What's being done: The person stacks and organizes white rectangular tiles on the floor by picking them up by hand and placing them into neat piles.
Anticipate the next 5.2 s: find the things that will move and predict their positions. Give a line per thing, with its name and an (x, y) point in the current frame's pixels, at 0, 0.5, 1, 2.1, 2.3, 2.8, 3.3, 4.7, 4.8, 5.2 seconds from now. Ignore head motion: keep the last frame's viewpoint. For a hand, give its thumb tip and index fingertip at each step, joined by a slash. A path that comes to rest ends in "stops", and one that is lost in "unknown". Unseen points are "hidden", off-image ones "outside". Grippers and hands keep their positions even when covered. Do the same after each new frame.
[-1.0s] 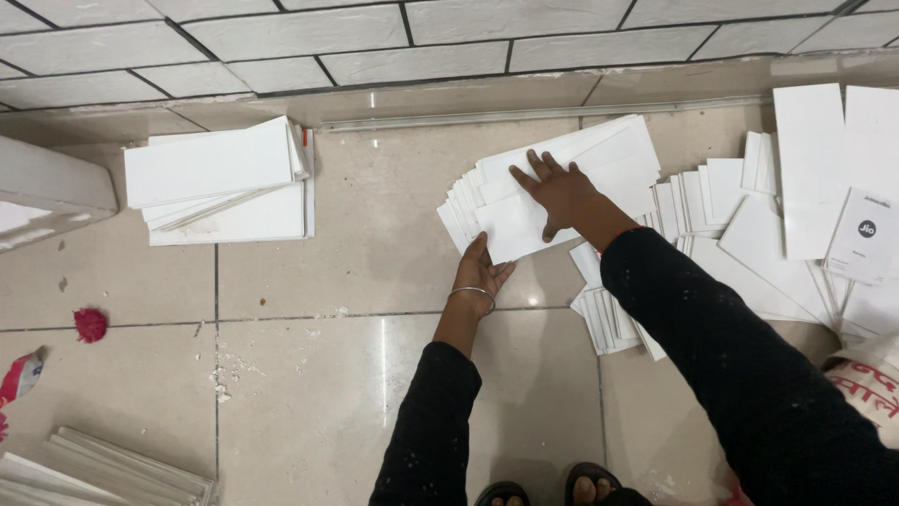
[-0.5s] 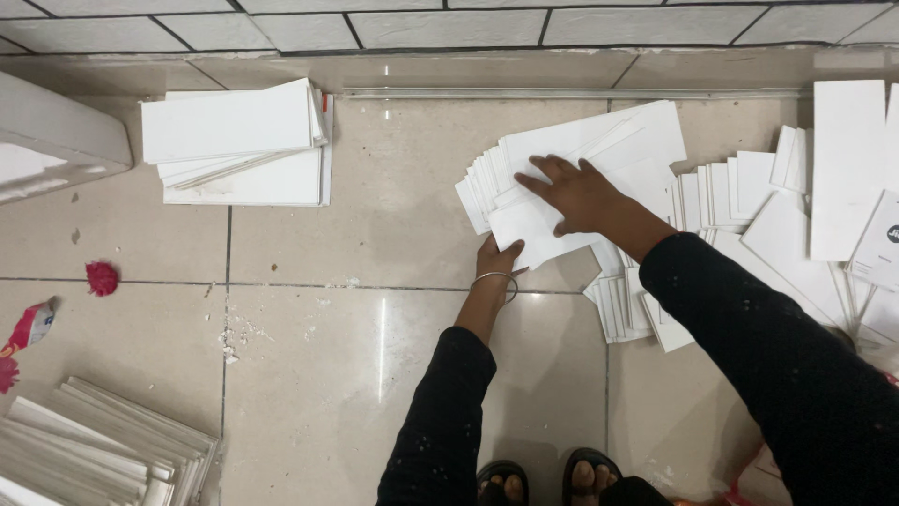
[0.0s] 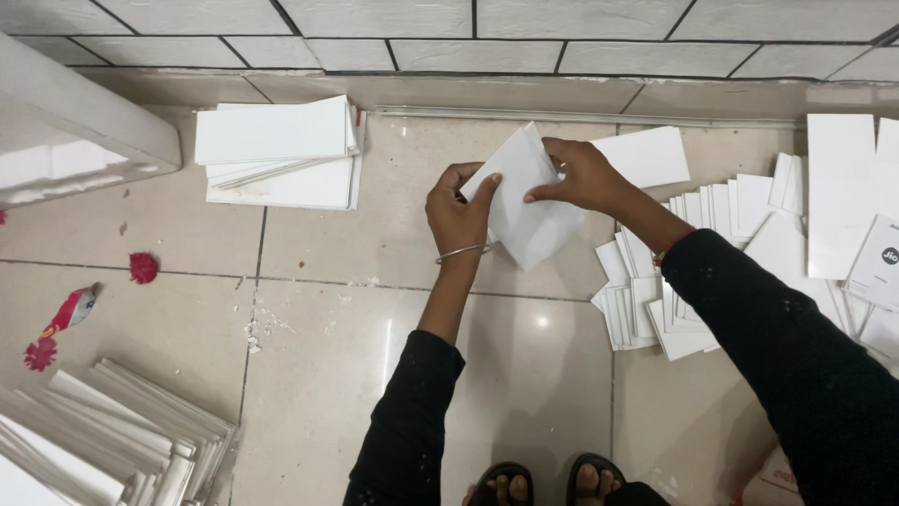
bunch of white rectangular tiles: (523, 197) (484, 262) (479, 303) (360, 387) outside outside outside outside outside outside
left hand: (497, 179)/(487, 173) (479, 274)/(462, 255) (480, 325)/(417, 286) (325, 425)/(183, 431) outside outside outside outside outside (358, 305)/(371, 293)
right hand: (527, 203)/(537, 167) (500, 271)/(503, 258) (479, 318)/(475, 298) (417, 425)/(394, 373) outside/(272, 482) outside outside outside outside/(53, 493) (448, 412)/(423, 363)

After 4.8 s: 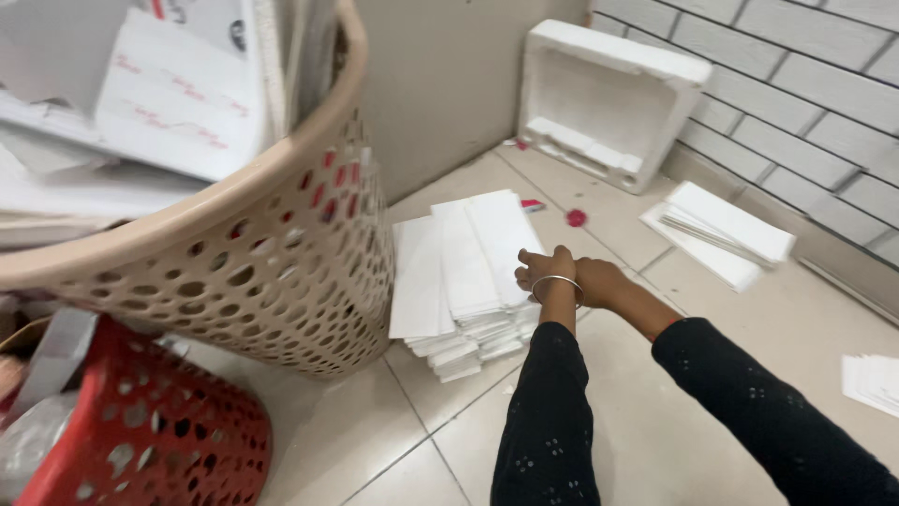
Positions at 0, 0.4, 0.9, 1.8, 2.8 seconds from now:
fanned bunch of white rectangular tiles: (875, 382) (875, 382) (875, 382) (875, 382) outside
left hand: (562, 253)/(522, 257) (884, 310)/(864, 316) outside/(887, 378) (842, 360)/(826, 368) (805, 384)/(785, 393)
right hand: (571, 283)/(566, 271) outside outside outside (868, 423)/(863, 369)

